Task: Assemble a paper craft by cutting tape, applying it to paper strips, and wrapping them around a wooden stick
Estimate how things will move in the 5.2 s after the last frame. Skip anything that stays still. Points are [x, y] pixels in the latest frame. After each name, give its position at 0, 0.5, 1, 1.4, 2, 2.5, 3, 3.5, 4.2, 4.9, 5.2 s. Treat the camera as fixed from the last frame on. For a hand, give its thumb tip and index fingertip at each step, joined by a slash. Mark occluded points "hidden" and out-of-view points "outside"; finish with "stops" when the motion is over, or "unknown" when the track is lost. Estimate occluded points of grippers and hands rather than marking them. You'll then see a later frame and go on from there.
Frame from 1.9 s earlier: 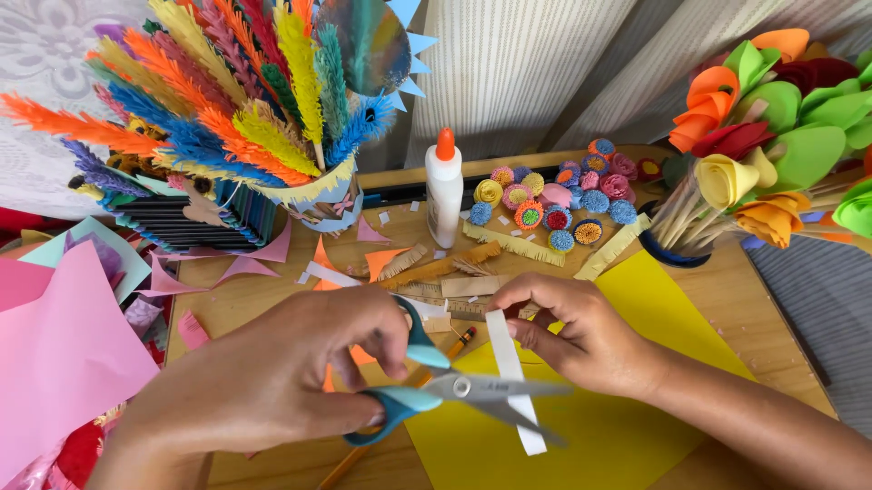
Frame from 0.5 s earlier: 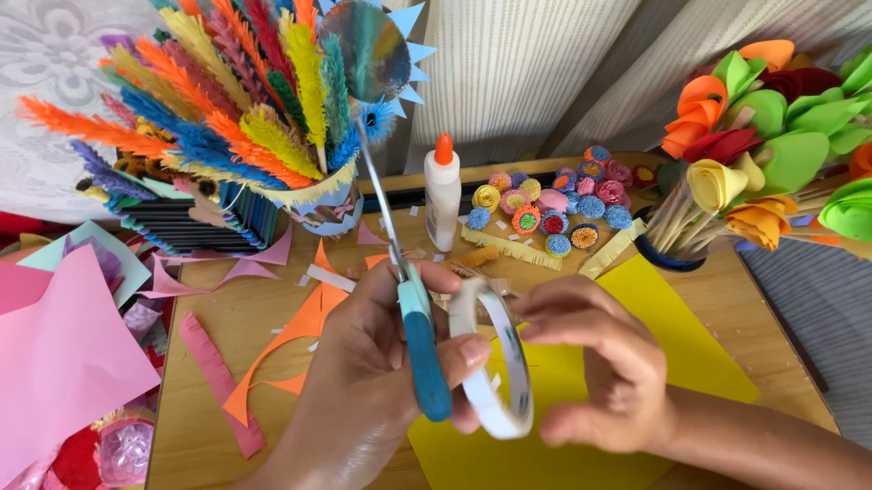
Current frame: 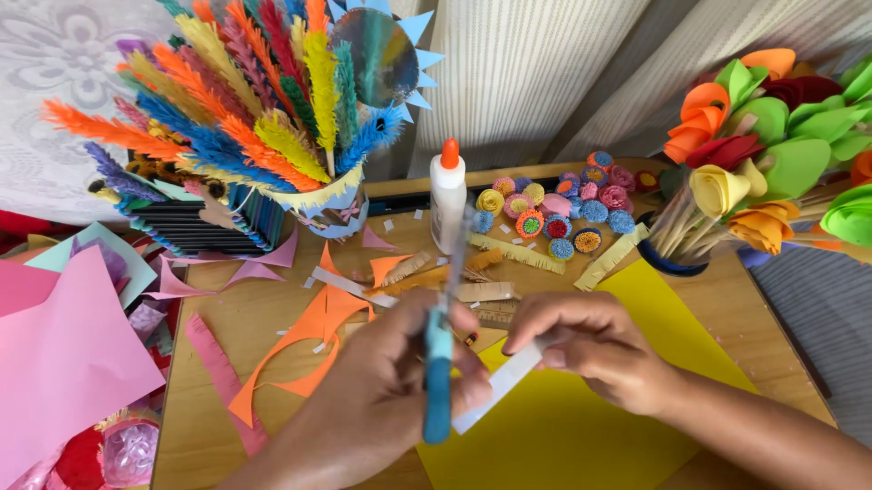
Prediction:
teal-handled scissors: [444, 324] [450, 344] [449, 312] [378, 337] [391, 375] [407, 375] [406, 371] [410, 378] [409, 369] [380, 369] [404, 367]
roll of white tape: [500, 382] [484, 355] [484, 379] [480, 372] stops
left hand: [483, 386]/[477, 341] [506, 390]/[469, 348] [482, 360]/[461, 322] [346, 384]/[342, 320] [336, 417]/[379, 341] [343, 410]/[388, 339] [344, 398]/[388, 340] [350, 418]/[399, 336] [344, 409]/[399, 324] [316, 408]/[366, 331] [340, 408]/[388, 329]
right hand: [546, 360]/[516, 353] [506, 393]/[492, 319] [492, 420]/[474, 332] [490, 417]/[471, 341] [487, 419]/[465, 350] [485, 422]/[462, 354] [484, 420]/[465, 353] [488, 413]/[466, 350] [488, 405]/[468, 337] [489, 409]/[470, 322] [484, 415]/[464, 349]

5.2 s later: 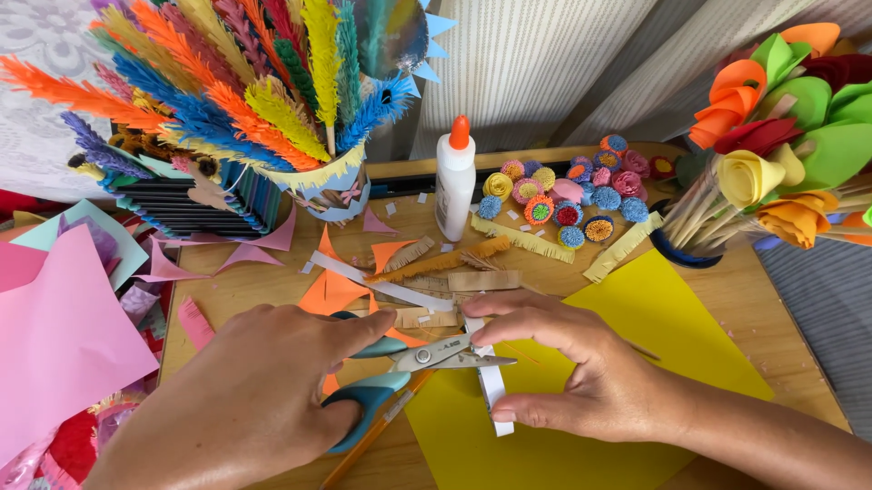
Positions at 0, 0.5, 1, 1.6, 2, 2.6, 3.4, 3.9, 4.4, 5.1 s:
teal-handled scissors: [407, 361] [416, 355] [412, 330] [406, 318] [413, 319] [458, 331] [463, 344] [441, 403] [437, 397] [437, 397]
roll of white tape: [489, 370] [489, 372] [495, 370] [481, 386] [465, 399] [472, 402] stops
left hand: [340, 403]/[390, 320] [355, 397]/[402, 326] [342, 384]/[399, 258] [336, 375]/[390, 239] [332, 366]/[392, 229] [411, 312]/[456, 260] [420, 332]/[455, 269] [392, 441]/[433, 350] [439, 302]/[431, 319] [462, 250]/[479, 254]
right hand: [494, 415]/[474, 345] [494, 420]/[476, 323] [511, 406]/[495, 313] [509, 445]/[483, 399] [489, 452]/[473, 442] [540, 316]/[535, 309] [539, 318]/[540, 321] [540, 276]/[539, 274] [539, 283]/[531, 271] [540, 287]/[527, 278]

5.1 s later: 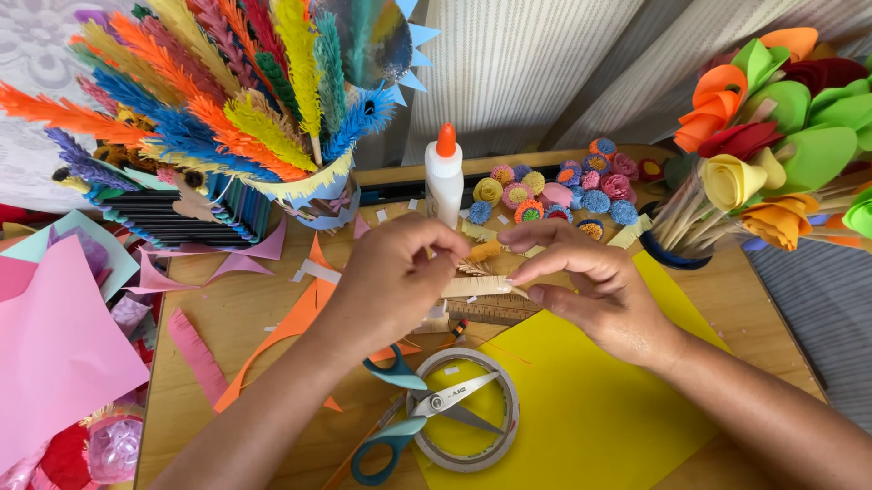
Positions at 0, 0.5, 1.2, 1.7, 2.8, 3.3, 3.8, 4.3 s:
beige fringed paper strip: [476, 286] [483, 285] [451, 213] [472, 240] [472, 236] [472, 236] [499, 239] [510, 273]
left hand: [450, 257]/[468, 261] [470, 286]/[467, 274] [450, 230]/[444, 231] [476, 249]/[464, 262] [481, 248]/[469, 260] [483, 251]/[469, 264] [485, 271]/[469, 258] [522, 284]/[525, 261]
right hand: [529, 293]/[515, 284] [527, 294]/[517, 288] [552, 281]/[535, 253] [531, 295]/[511, 290] [520, 278]/[507, 273] [521, 280]/[505, 269] [534, 283]/[525, 275] [562, 303]/[544, 294]

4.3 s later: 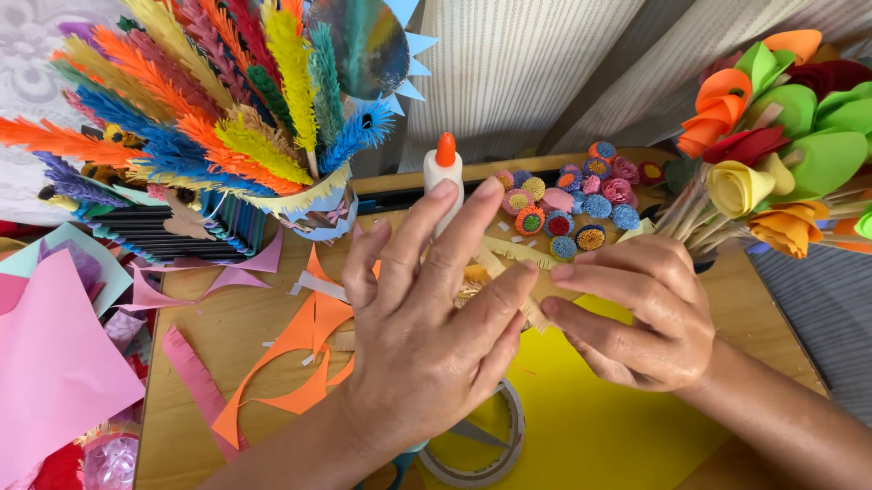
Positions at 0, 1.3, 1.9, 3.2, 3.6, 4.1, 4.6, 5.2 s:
beige fringed paper strip: [512, 290] [516, 302] [500, 281] [504, 306] [503, 296] [518, 297] [516, 303] [513, 306]
wooden stick with fringed beige paper tip: [530, 309] [530, 309] [530, 309] [548, 306] [550, 300] [569, 298] [568, 300] [562, 305]
left hand: [524, 298]/[527, 275] [501, 312]/[497, 325] [488, 275]/[479, 299] [506, 321]/[491, 325] [504, 304]/[495, 309] [525, 305]/[518, 314] [531, 307]/[522, 317] [533, 309]/[517, 327]
right hand: [565, 315]/[546, 306] [527, 331]/[531, 282] [518, 303]/[514, 257] [545, 294]/[546, 295] [554, 298]/[544, 276] [561, 313]/[565, 275] [560, 321]/[562, 294] [561, 327]/[561, 304]

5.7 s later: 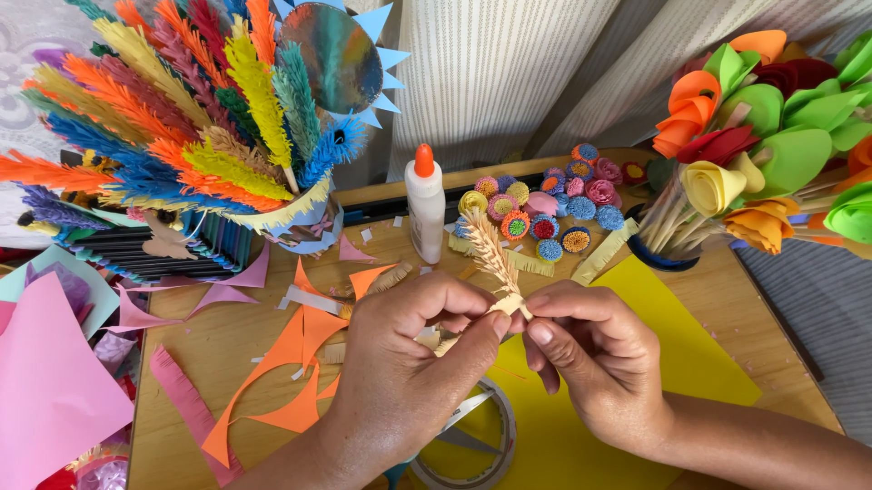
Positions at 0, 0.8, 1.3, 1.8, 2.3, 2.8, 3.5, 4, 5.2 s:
beige fringed paper strip: [490, 314] [488, 315] [488, 317] [488, 316] [487, 317] [490, 317] [433, 279] [429, 265] [436, 266]
wooden stick with fringed beige paper tip: [526, 314] [526, 317] [527, 318] [526, 319] [526, 319] [526, 321] [476, 280] [470, 273] [470, 271]
left hand: [506, 315]/[493, 333] [501, 315]/[481, 338] [501, 315]/[484, 337] [502, 315]/[487, 337] [502, 321]/[494, 334] [510, 320]/[497, 327] [464, 285]/[462, 298] [447, 269]/[448, 282] [456, 266]/[455, 286]
right hand: [542, 333]/[535, 312] [528, 346]/[529, 309] [535, 344]/[532, 310] [535, 342]/[530, 308] [538, 345]/[531, 303] [534, 343]/[529, 301] [487, 304]/[470, 252] [482, 295]/[476, 246] [480, 297]/[467, 249]

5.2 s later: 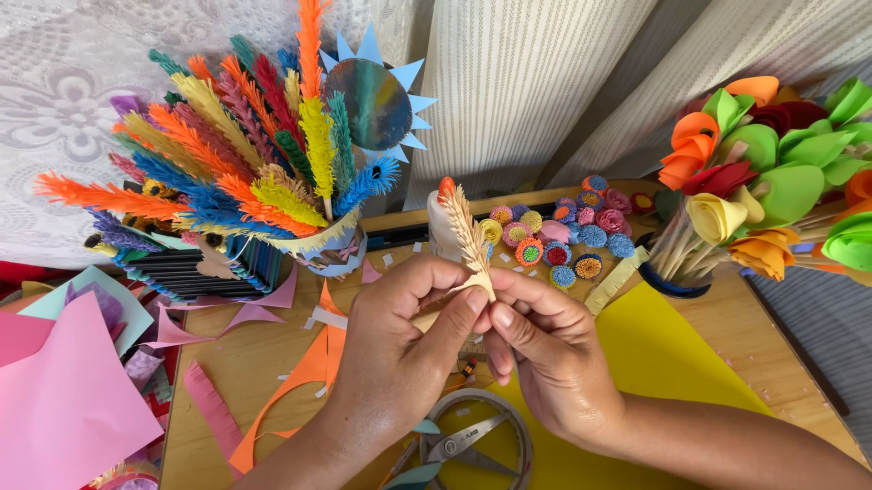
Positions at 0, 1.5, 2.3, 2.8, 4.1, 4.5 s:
beige fringed paper strip: [461, 290] [458, 289] [466, 290] [472, 287] [474, 328] [487, 325]
left hand: [481, 290]/[479, 309] [478, 289]/[470, 313] [479, 293]/[458, 284] [483, 293]/[469, 282] [439, 287]/[475, 285] [471, 282]/[474, 292]
right hand: [500, 320]/[488, 275] [497, 313]/[481, 278] [495, 315]/[487, 262] [504, 300]/[498, 268] [499, 321]/[499, 281] [492, 319]/[481, 282]

